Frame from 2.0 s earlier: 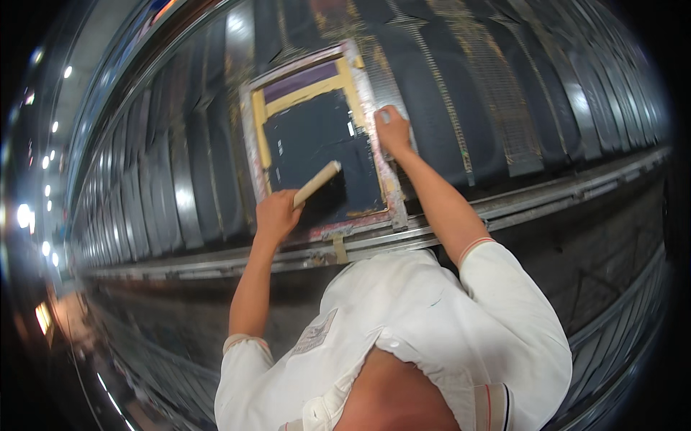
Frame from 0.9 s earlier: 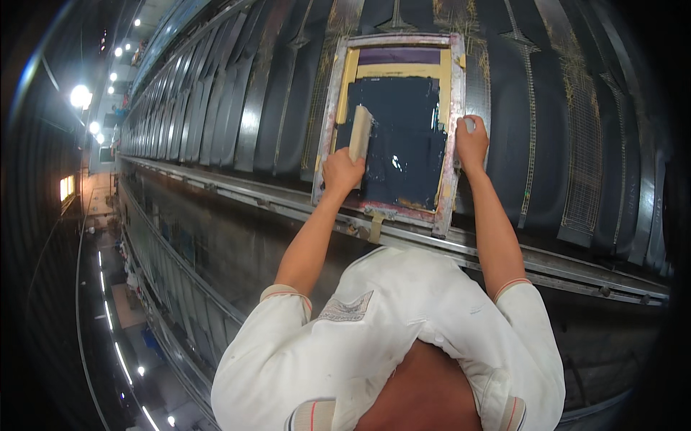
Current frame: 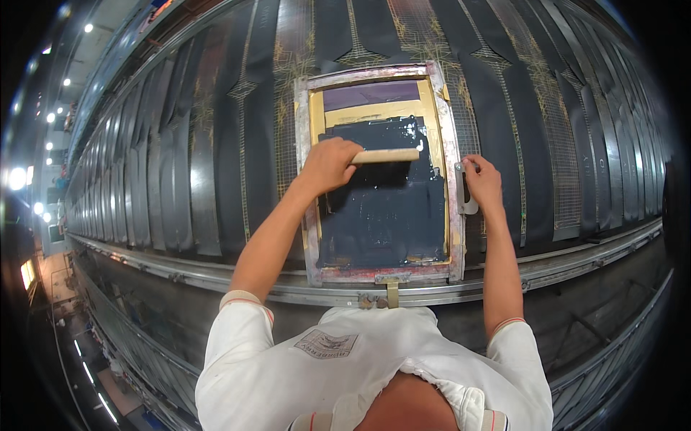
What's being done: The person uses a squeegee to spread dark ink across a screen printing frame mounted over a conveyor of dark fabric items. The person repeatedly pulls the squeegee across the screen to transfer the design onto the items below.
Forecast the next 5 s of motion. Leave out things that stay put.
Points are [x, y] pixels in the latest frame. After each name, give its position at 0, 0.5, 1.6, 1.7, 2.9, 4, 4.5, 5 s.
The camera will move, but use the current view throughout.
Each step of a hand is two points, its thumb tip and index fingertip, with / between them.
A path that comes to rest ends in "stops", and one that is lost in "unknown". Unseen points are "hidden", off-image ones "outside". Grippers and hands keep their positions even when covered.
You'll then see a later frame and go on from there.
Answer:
wooden squeegee: [376, 157] [380, 151] [393, 231] [391, 224] [391, 241] [378, 265] [390, 237] [379, 130]
left hand: [351, 166]/[359, 156] [352, 161]/[354, 146] [366, 235]/[366, 227] [365, 229]/[365, 220] [361, 252]/[367, 237] [346, 279]/[356, 264] [353, 249]/[362, 232] [348, 147]/[351, 134]
right hand: [464, 162]/[466, 159] [414, 156]/[409, 143] [426, 228]/[419, 216] [425, 222]/[419, 210] [464, 154]/[472, 148] [452, 148]/[455, 148] [466, 160]/[469, 161] [417, 134]/[423, 115]

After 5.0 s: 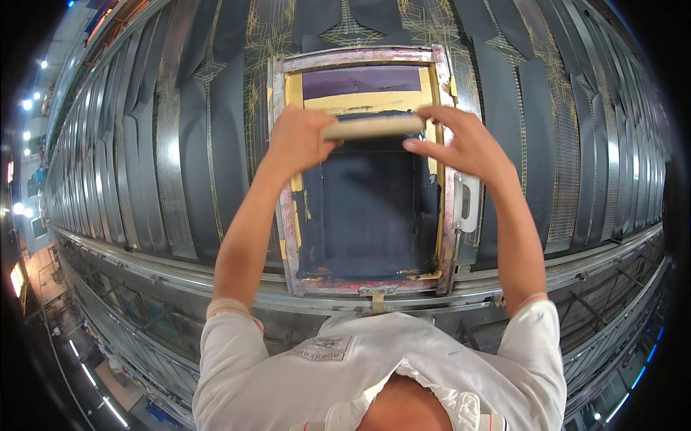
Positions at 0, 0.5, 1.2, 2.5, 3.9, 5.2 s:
wooden squeegee: [369, 128] [377, 150] [374, 143] [390, 258] [371, 169] [368, 127]
left hand: [332, 146]/[336, 132] [352, 165]/[348, 150] [349, 162]/[343, 146] [353, 266]/[360, 254] [333, 181]/[342, 171] [344, 147]/[338, 128]
right hand: [415, 143]/[424, 117] [405, 163]/[410, 152] [403, 157]/[408, 144] [482, 160]/[486, 159] [442, 167]/[451, 158] [399, 142]/[401, 129]

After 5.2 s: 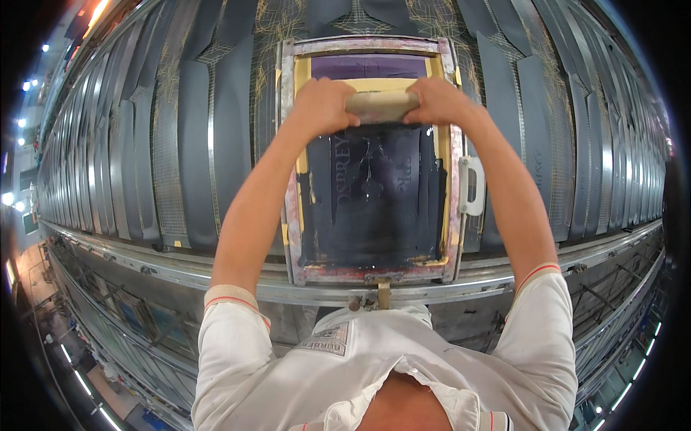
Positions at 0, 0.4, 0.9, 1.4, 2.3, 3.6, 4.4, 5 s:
wooden squeegee: [379, 106] [383, 95] [390, 234] [414, 244] [385, 246] [388, 233] [389, 97] [393, 231]
screen printing frame: [374, 162] [374, 162] [374, 162] [400, 161] [374, 158] stops
left hand: [354, 124]/[349, 106] [359, 114]/[355, 93] [357, 238]/[363, 229] [369, 249]/[379, 240] [345, 251]/[357, 240] [363, 237]/[361, 229] [362, 112]/[356, 94] [351, 240]/[362, 228]
right hand: [410, 122]/[412, 110] [410, 113]/[414, 98] [417, 225]/[423, 207] [510, 136]/[509, 139] [468, 137]/[468, 137] [414, 235]/[414, 226] [409, 113]/[414, 101] [478, 143]/[483, 140]

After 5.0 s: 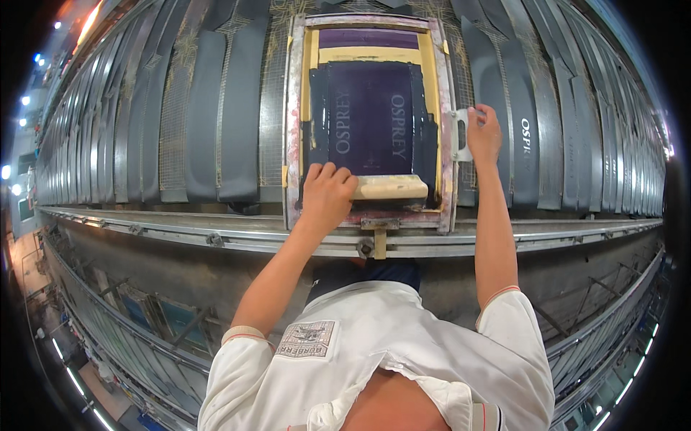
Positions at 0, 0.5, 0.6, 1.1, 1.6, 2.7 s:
wooden squeegee: [383, 187] [388, 190] [369, 188] [361, 216] [368, 107] [362, 170]
screen printing frame: [369, 122] [376, 112] [355, 116] [355, 119] stops
left hand: [343, 197]/[354, 183] [346, 200]/[354, 190] [332, 199]/[340, 188] [322, 220]/[334, 210] [328, 110]/[342, 102] [333, 176]/[333, 165]
right hand: [463, 111]/[468, 110] [470, 103]/[472, 110] [454, 99]/[456, 105] [442, 101]/[445, 105] [435, 101]/[444, 97] [387, 177]/[389, 168]

